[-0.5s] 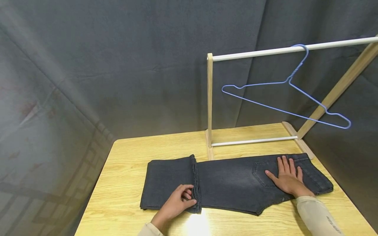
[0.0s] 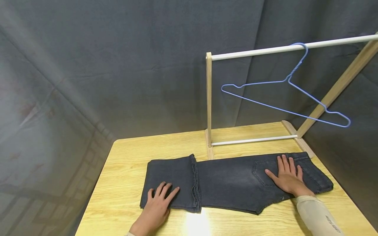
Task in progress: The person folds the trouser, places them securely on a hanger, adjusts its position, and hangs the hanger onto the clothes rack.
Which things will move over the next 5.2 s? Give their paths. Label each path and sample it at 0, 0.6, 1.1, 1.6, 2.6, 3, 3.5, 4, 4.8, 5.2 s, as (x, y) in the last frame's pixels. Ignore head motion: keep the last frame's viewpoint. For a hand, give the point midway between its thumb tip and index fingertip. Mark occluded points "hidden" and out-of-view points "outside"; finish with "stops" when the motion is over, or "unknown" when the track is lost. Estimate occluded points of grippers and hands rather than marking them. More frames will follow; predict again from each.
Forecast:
left hand: (177, 200) (159, 196) (160, 199) (160, 198) (161, 207) (161, 211) (165, 207) (163, 200) (167, 196) (171, 195)
right hand: (278, 165) (259, 168) (203, 188) (195, 191) (200, 200) (197, 191) (195, 187) (200, 180) unknown

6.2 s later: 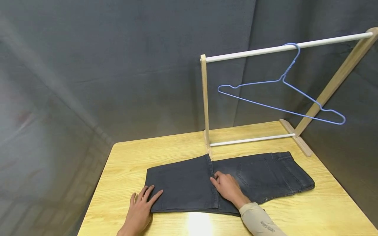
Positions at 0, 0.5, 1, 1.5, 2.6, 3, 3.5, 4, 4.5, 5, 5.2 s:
dark gray jeans: (214, 184) (213, 184) (221, 183) (229, 183) (224, 185) (217, 186) (219, 184) (226, 183) (227, 183) (222, 185) (217, 185)
left hand: (156, 203) (155, 201) (160, 201) (169, 202) (162, 200) (157, 205) (158, 203) (165, 202) (165, 199) (158, 202) (153, 203)
right hand: (215, 181) (215, 180) (227, 172) (245, 176) (234, 175) (228, 178) (231, 174) (255, 172) (257, 176) (248, 176) (241, 176)

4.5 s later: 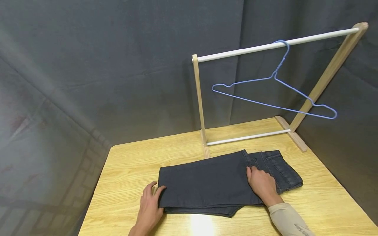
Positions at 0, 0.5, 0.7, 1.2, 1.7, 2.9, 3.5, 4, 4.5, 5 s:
dark gray jeans: (224, 182) (219, 183) (214, 183) (212, 183) (214, 180) (209, 184) (204, 184) stops
left hand: (164, 200) (156, 203) (151, 204) (151, 202) (158, 202) (154, 203) (146, 202) (152, 200) (154, 202) (147, 196)
right hand: (254, 173) (245, 174) (238, 174) (235, 175) (243, 169) (243, 172) (239, 172) (256, 165) (257, 164) (255, 168)

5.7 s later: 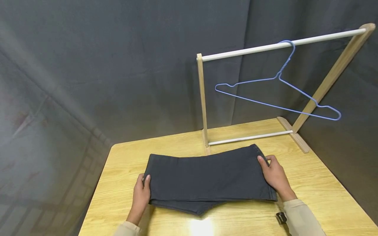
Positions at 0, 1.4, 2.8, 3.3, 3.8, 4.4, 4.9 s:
dark gray jeans: (210, 179) (215, 178) (218, 176) stops
left hand: (152, 178) (180, 172) (183, 171) (183, 170) (183, 169) (183, 170) (218, 175)
right hand: (265, 161) (242, 170) (208, 179) (250, 166) (239, 172) (240, 169) unknown

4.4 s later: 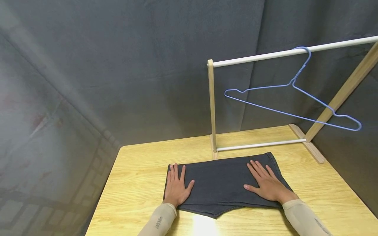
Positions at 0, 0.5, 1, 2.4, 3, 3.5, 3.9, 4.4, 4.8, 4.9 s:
left hand: (190, 175) (226, 182) (213, 179) (185, 177) (185, 177) unknown

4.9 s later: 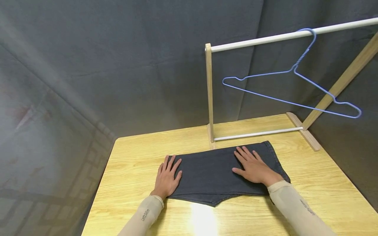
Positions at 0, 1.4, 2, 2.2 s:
right hand: (239, 162) (258, 166) (276, 112) (291, 88)

